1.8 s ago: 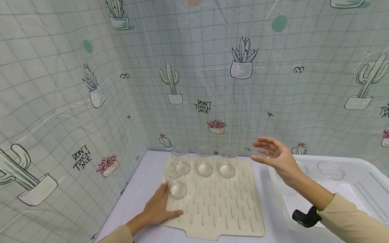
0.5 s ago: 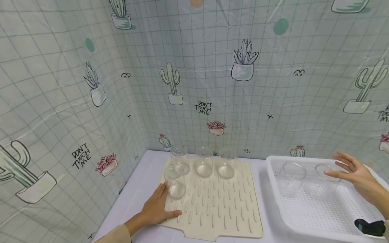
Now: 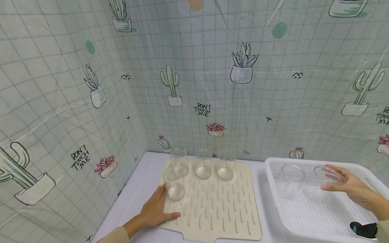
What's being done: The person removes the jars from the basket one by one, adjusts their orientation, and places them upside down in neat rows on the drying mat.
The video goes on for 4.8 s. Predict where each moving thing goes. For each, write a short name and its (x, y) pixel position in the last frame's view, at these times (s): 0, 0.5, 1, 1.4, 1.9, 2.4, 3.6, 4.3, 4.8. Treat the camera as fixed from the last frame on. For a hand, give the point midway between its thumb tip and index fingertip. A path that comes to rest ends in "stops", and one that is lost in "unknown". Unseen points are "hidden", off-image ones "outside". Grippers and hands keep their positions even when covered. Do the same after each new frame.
clear plastic jar: (323, 184) (323, 185) (323, 184) (334, 178) (342, 169) (335, 162) (301, 152) (279, 150) (260, 149)
right hand: (323, 171) (317, 177) (320, 178) (328, 169) (334, 162) (327, 154) (295, 151) (273, 149) (257, 149)

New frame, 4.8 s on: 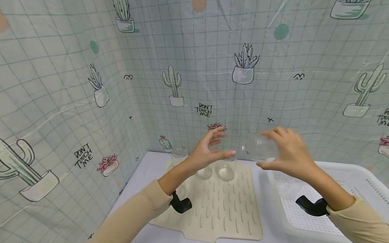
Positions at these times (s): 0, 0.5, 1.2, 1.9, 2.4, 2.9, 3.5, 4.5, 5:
clear plastic jar: (261, 148) (249, 153) (243, 156) (244, 148) (243, 153) (245, 153) (243, 153) (219, 162) (215, 168)
left hand: (229, 139) (239, 145) (239, 151) (232, 146) (230, 142) (230, 144) (221, 142) (173, 158) (167, 182)
right hand: (258, 149) (245, 156) (242, 159) (257, 145) (262, 148) (254, 149) (253, 147) (230, 150) (217, 156)

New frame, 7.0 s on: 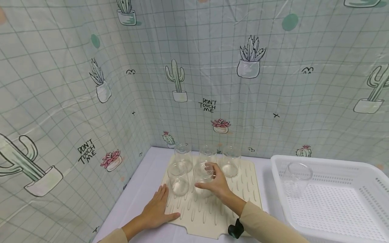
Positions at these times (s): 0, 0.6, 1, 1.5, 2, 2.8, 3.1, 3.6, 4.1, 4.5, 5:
clear plastic jar: (297, 180) (297, 180) (297, 180) (297, 180) (297, 180) (297, 180) (297, 180) (297, 180) (296, 178) (303, 174) (307, 167)
right hand: (202, 173) (205, 168) (220, 157) (260, 142) (295, 143) (301, 167) (298, 171) (293, 175) (293, 173) (300, 167) (303, 162)

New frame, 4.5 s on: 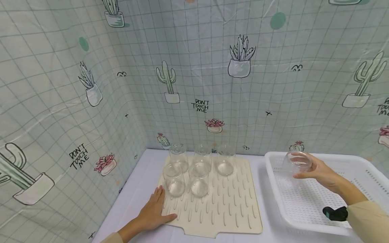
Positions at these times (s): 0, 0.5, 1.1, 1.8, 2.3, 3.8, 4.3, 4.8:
clear plastic jar: (295, 170) (298, 163) (302, 158) (289, 150) (274, 148) (256, 143) (253, 139) (254, 140)
right hand: (293, 163) (296, 159) (297, 151) (283, 145) (268, 144) (246, 144) (260, 135) (274, 134)

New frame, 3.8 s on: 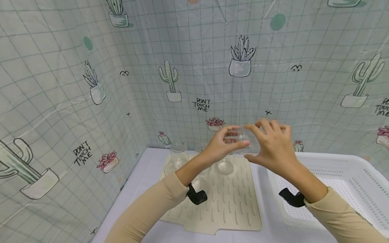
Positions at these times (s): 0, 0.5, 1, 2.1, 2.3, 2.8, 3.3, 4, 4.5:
clear plastic jar: (256, 140) (254, 137) (254, 138) (255, 139) (255, 141) (253, 141) (249, 146) (246, 156) (244, 164)
left hand: (244, 135) (240, 133) (239, 131) (239, 132) (238, 133) (222, 132) (194, 133) (170, 154) (168, 175)
right hand: (246, 142) (261, 133) (274, 132) (266, 135) (266, 135) (264, 135) (260, 138) (253, 145) (246, 154)

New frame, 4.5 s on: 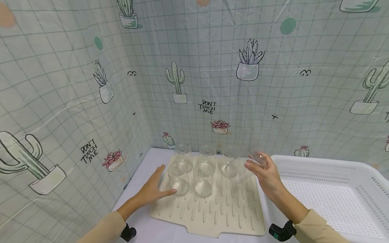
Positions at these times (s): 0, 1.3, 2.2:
clear plastic jar: (249, 168) (231, 182) (231, 181)
right hand: (252, 157) (230, 174) (230, 174)

